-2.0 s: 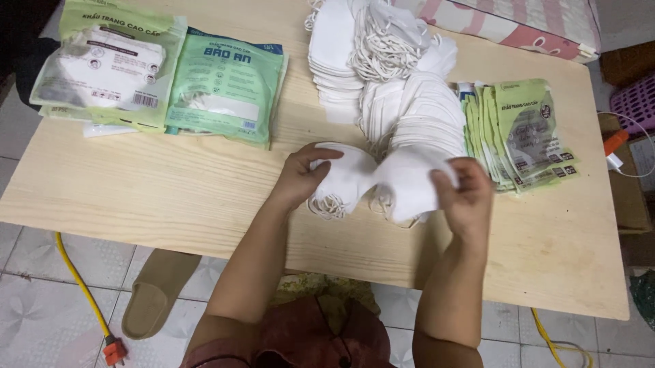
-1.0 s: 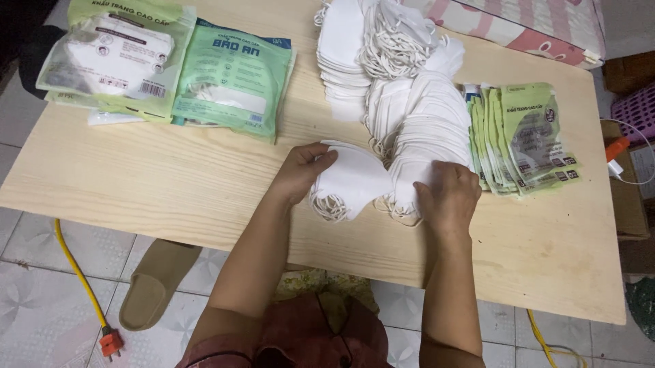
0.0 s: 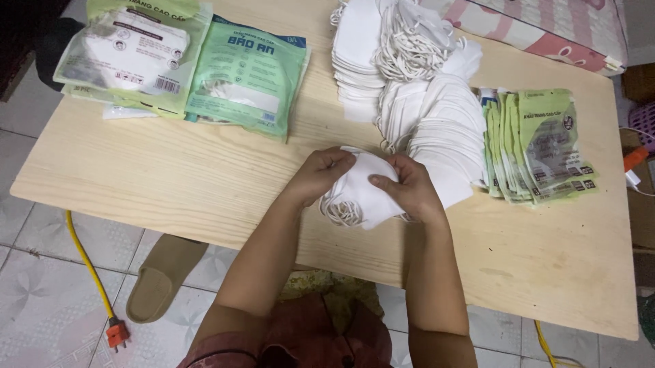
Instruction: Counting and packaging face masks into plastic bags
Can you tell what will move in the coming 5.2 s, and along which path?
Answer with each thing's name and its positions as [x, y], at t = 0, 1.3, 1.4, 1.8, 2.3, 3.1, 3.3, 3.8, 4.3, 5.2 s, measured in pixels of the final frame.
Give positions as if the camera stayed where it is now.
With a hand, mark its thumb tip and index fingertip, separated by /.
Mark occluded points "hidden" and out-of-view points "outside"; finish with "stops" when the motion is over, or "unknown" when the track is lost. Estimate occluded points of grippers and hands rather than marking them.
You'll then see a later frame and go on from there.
white face mask: hidden [423, 187] [422, 186] [427, 200] [368, 186] hidden hidden hidden hidden hidden
white face mask: hidden hidden hidden hidden hidden [421, 189] [426, 190] [447, 190] [387, 182] hidden
left hand: [355, 158]/[361, 161] [353, 158]/[358, 159] [354, 159]/[359, 159] [353, 158]/[356, 159] [352, 158]/[362, 161] [351, 153]/[354, 153] stops
right hand: [370, 180]/[379, 170] [428, 190]/[449, 175] [427, 192]/[445, 179] [429, 198]/[450, 181] [372, 177]/[382, 169] [430, 193]/[448, 180] [428, 197]/[447, 195] [482, 183]/[497, 186] [414, 167]/[424, 168] [439, 165]/[450, 167]

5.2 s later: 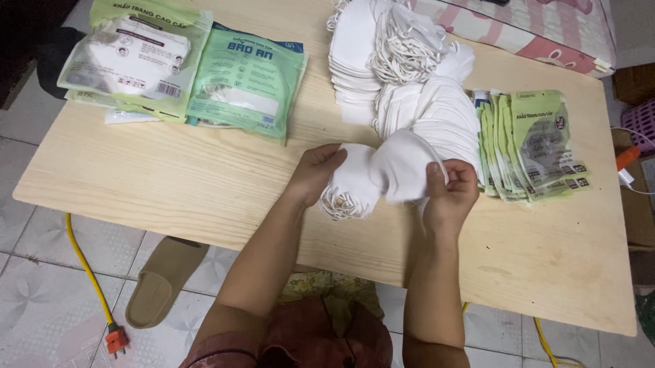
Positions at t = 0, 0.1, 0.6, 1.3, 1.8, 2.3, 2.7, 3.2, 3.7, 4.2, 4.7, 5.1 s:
stack of white face masks: [350, 181] [347, 182] [360, 186] [360, 182] [361, 182] [352, 183] [355, 182] [359, 184] [356, 182] [361, 185] stops
white face mask: [407, 167] [393, 183] [367, 183] hidden hidden hidden hidden hidden hidden hidden hidden hidden
white face mask: hidden hidden hidden [426, 180] [426, 182] [385, 207] [374, 211] [415, 209] [362, 182] [367, 184] hidden hidden
right hand: [435, 164]/[445, 165] [414, 165]/[428, 162] [381, 171]/[390, 167] [433, 183]/[444, 181] [439, 184]/[461, 170] [387, 172]/[394, 161] [358, 225]/[381, 189] [428, 217]/[427, 195] [365, 170]/[367, 171] [363, 170]/[368, 173] [432, 173]/[453, 153] [431, 171]/[459, 151]

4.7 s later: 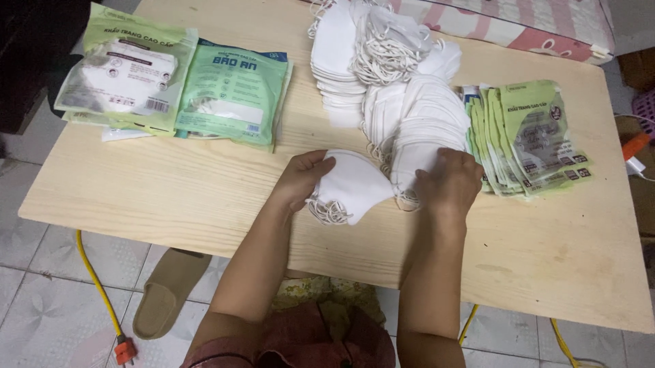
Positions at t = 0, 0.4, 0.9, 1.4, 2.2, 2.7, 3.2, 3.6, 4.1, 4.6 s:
white face mask: [414, 172] [414, 172] [415, 172] [428, 167] [356, 187] hidden hidden hidden hidden hidden
white face mask: hidden hidden hidden hidden hidden [415, 170] [418, 171] [357, 193] hidden hidden
white face mask: hidden hidden hidden hidden hidden hidden hidden hidden [415, 168] [392, 181]
left hand: [336, 160]/[339, 154] [336, 161]/[341, 154] [335, 161]/[339, 154] [336, 162]/[339, 155] [338, 162]/[342, 157] [336, 171]/[336, 144] [333, 167]/[338, 158] [336, 162]/[340, 162] [336, 163]/[336, 164] [336, 164]/[334, 168]
right hand: [420, 173]/[440, 152] [419, 171]/[445, 149] [417, 173]/[446, 154] [454, 152]/[467, 156] [375, 168]/[381, 161] [421, 168]/[442, 155] [427, 161]/[447, 155] [369, 176]/[379, 163] [417, 171]/[441, 152] [404, 169]/[419, 155]

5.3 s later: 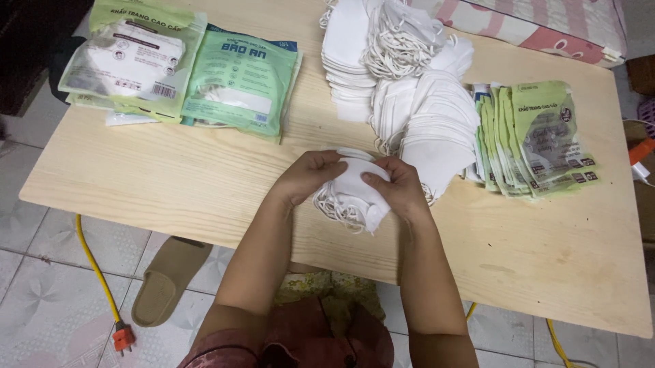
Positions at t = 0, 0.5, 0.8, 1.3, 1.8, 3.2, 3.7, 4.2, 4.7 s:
stack of white face masks: [352, 190] [354, 182] [355, 177] [344, 192] [356, 190] stops
white face mask: hidden [421, 163] [432, 160] [388, 178] [370, 186] hidden hidden hidden hidden
white face mask: hidden hidden hidden hidden hidden [421, 158] [445, 147] [364, 189] hidden
left hand: [351, 166]/[354, 164] [339, 155]/[342, 149] [338, 147]/[345, 139] [346, 162]/[352, 155] [346, 155]/[355, 154] [342, 156]/[345, 145] [347, 170]/[353, 154] [350, 164]/[350, 164] [344, 161]/[346, 163]
right hand: [363, 176]/[370, 168] [428, 158]/[453, 137] [462, 149]/[467, 155] [418, 168]/[432, 158] [390, 170]/[395, 162] [422, 161]/[451, 139] [451, 153]/[477, 148] [368, 186]/[375, 157] [429, 161]/[452, 142]

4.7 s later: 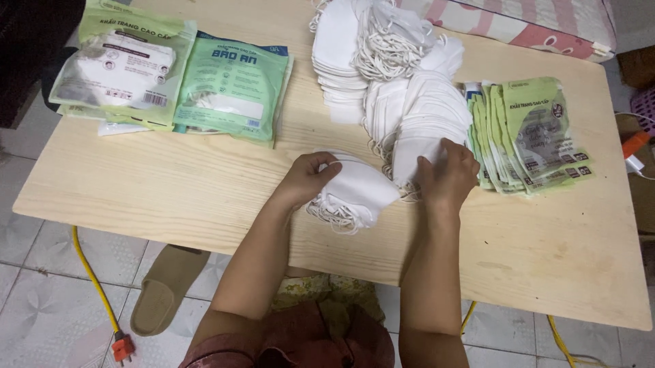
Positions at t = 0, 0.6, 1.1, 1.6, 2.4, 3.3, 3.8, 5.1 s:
stack of white face masks: [351, 190] [350, 191] [353, 191] [342, 173] [352, 105] [365, 119] stops
small stack of white face masks: hidden hidden hidden hidden [326, 155] [365, 179] [364, 181] [363, 190]
white face mask: [414, 160] [428, 160] [363, 185] hidden hidden hidden hidden hidden
white face mask: hidden hidden hidden hidden hidden [417, 162] [417, 162] [379, 193]
left hand: [338, 163]/[340, 165] [338, 161]/[339, 165] [338, 159]/[344, 164] [300, 133]/[313, 136] [283, 132]/[291, 134] [345, 149]/[351, 146] [342, 154]/[347, 146] [346, 155]/[357, 151]
right hand: [422, 161]/[445, 141] [442, 156]/[464, 154] [378, 171]/[388, 158] [383, 158]/[384, 153] [364, 124]/[367, 90] [419, 158]/[444, 141] [422, 161]/[439, 144] [385, 179]/[390, 168]

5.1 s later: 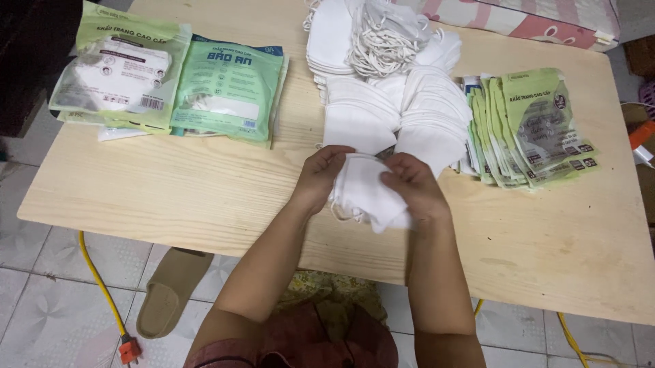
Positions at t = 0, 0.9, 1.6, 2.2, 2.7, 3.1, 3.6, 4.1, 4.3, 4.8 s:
white face mask: hidden [401, 211] [437, 199] [375, 198] hidden hidden hidden hidden hidden hidden
white face mask: hidden hidden hidden hidden [415, 150] [416, 154] [379, 193] [369, 192] hidden hidden
left hand: [340, 154]/[351, 150] [351, 160]/[357, 154] [345, 157]/[352, 149] [354, 167]/[366, 159] [352, 166]/[363, 161] [353, 164]/[363, 160] [352, 161]/[360, 157] [358, 168]/[366, 162] [350, 161]/[358, 155] [347, 160]/[350, 144]
right hand: [381, 177]/[386, 165] [383, 165]/[384, 158] [444, 204]/[451, 199] [382, 187]/[382, 180] [420, 150]/[439, 134] [429, 152]/[441, 146] [394, 188]/[402, 174] [388, 174]/[393, 165] [422, 150]/[443, 132] [424, 147]/[439, 141]

